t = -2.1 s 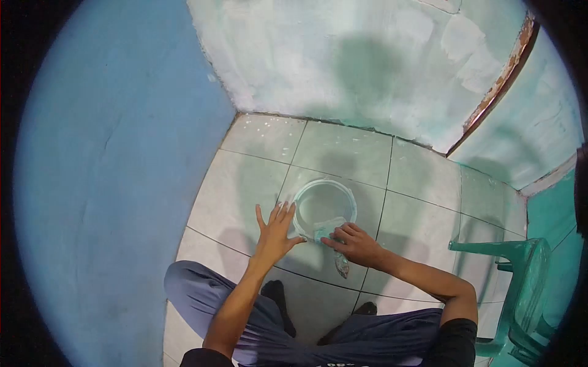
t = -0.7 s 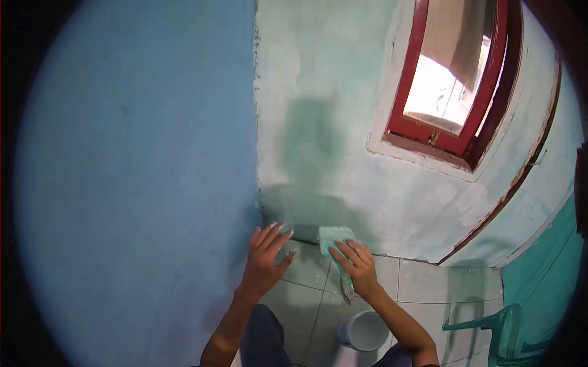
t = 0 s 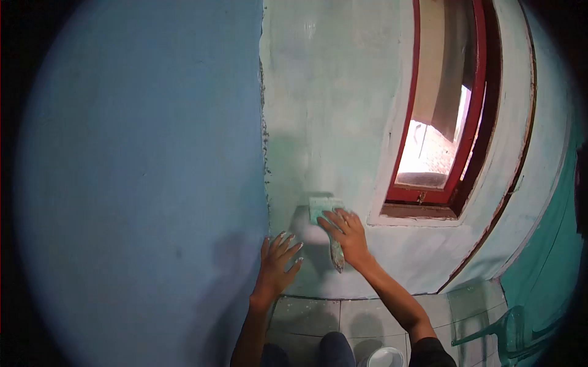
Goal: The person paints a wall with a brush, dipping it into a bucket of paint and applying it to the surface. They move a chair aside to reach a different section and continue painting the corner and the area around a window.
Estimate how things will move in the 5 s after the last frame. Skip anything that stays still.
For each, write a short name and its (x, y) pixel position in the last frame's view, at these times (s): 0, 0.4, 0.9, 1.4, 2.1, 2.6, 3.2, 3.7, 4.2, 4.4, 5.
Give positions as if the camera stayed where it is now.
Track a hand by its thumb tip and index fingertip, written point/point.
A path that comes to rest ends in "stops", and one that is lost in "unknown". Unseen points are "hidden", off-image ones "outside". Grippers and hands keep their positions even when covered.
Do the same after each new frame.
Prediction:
wide green paintbrush: (331, 226) (315, 232) (318, 216) (332, 209) (337, 247) (333, 245) (339, 200) (340, 175) (329, 126) (312, 201) (323, 248)
left hand: (300, 259)/(300, 243) (282, 236)/(282, 223) (282, 235)/(282, 224) (281, 254)/(282, 246) (304, 246)/(308, 233) (304, 250)/(308, 236) (309, 228)/(311, 213) (298, 142)/(298, 125) (282, 188)/(282, 172) (280, 187)/(280, 172) (293, 236)/(295, 224)
right hand: (332, 232)/(320, 217) (320, 234)/(308, 220) (322, 218)/(309, 205) (336, 211)/(325, 198) (339, 248)/(332, 237) (339, 244)/(329, 234) (343, 206)/(334, 192) (345, 179)/(334, 161) (337, 134)/(322, 113) (318, 202)/(303, 186) (325, 248)/(313, 236)

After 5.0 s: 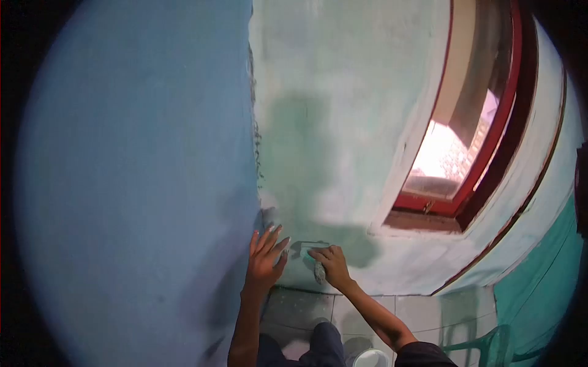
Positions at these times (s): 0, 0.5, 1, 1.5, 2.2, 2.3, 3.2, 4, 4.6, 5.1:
wide green paintbrush: (318, 259) (380, 311) (367, 349) outside outside outside (386, 364) (376, 366) stops
left hand: (285, 251)/(287, 238) (322, 319)/(327, 310) (337, 352)/(341, 342) (355, 364)/(362, 352) outside/(364, 354) outside/(364, 354) (375, 359)/(380, 356) (363, 365)/(369, 351) stops
right hand: (319, 258)/(307, 246) (381, 308)/(381, 300) (370, 349)/(366, 342) outside/(375, 364) outside/(368, 366) outside/(369, 366) outside outside/(378, 364) stops

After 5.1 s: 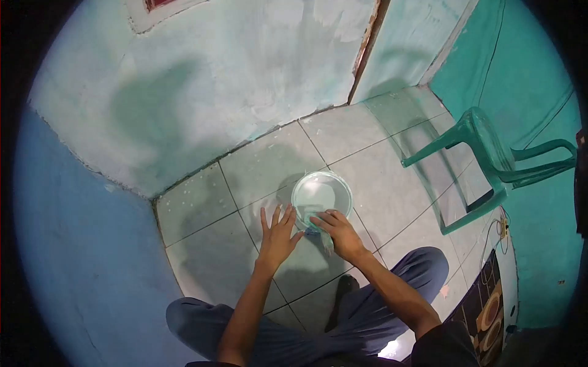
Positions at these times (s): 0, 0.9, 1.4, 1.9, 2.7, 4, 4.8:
wide green paintbrush: (317, 223) (317, 228) (244, 177) (227, 139) (197, 62) (192, 58) (232, 123)
left hand: (302, 231)/(293, 207) (289, 222)/(283, 200) (186, 195)/(170, 174) (199, 201)/(187, 181) (183, 109)/(178, 93) (165, 100)/(163, 75) (166, 108)/(165, 84)
right hand: (327, 236)/(312, 214) (321, 239)/(312, 216) (259, 180)/(222, 172) (238, 139)/(211, 137) (207, 64)/(187, 57) (197, 61)/(182, 50) (238, 121)/(225, 120)

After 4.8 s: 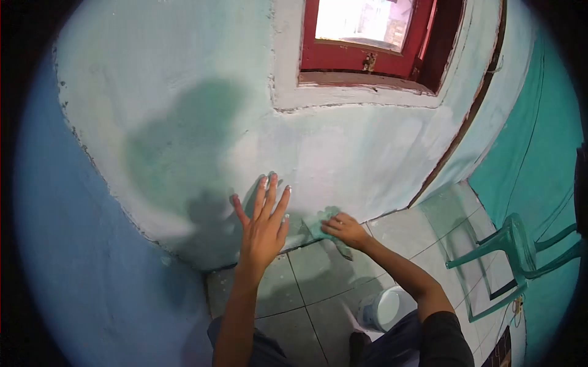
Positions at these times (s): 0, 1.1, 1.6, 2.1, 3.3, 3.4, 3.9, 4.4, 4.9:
wide green paintbrush: (328, 231) (359, 215) (358, 214) (353, 205) (300, 199) (291, 167) (297, 199) (409, 278) (397, 320)
left hand: (285, 216)/(288, 188) (317, 219)/(319, 193) (325, 217)/(324, 192) (294, 212)/(290, 185) (256, 219)/(241, 187) (259, 220)/(244, 188) (256, 226)/(246, 195) (364, 255)/(373, 233) (388, 308)/(401, 292)
right hand: (333, 230)/(322, 227) (363, 216)/(350, 208) (360, 220)/(346, 212) (357, 205)/(342, 195) (308, 197)/(281, 184) (299, 166)/(270, 149) (299, 195)/(281, 179) (410, 281)/(410, 265) (397, 330)/(396, 317)

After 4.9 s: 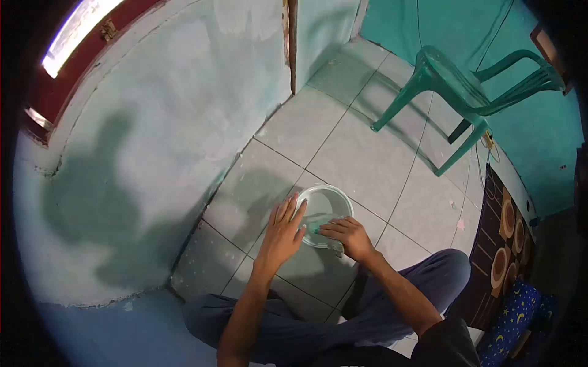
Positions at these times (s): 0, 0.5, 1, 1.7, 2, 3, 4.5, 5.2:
wide green paintbrush: (326, 230) (318, 221) (322, 226) (326, 235) (324, 239) (324, 244) (348, 201) (365, 182)
left hand: (301, 226)/(304, 202) (305, 238)/(297, 205) (303, 228)/(311, 214) (304, 235)/(310, 224) (303, 230)/(308, 218) (302, 241)/(298, 212) (321, 192)/(326, 169) (316, 194)/(308, 167)
right hand: (334, 240)/(321, 229) (326, 229)/(316, 220) (329, 244)/(320, 232) (332, 245)/(322, 230) (329, 245)/(317, 226) (331, 249)/(318, 237) (348, 209)/(341, 190) (362, 195)/(358, 171)

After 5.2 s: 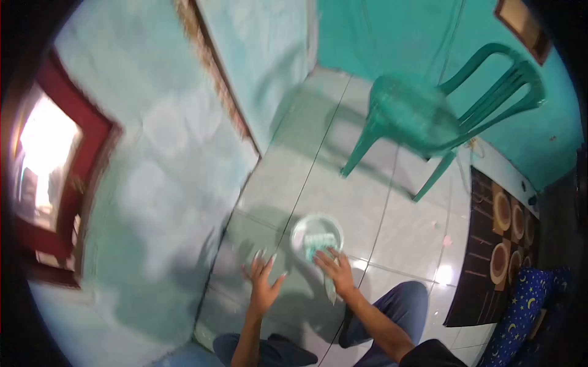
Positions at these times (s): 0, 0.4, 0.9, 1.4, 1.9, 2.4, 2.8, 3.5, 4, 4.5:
wide green paintbrush: (324, 258) hidden hidden hidden (536, 47) hidden hidden hidden hidden hidden
green plastic chair: (424, 117) (424, 117) (424, 117) (424, 117) (431, 127) (484, 190) (483, 289) outside outside outside
left hand: (285, 274)/(274, 254) (538, 210)/(509, 133) unknown

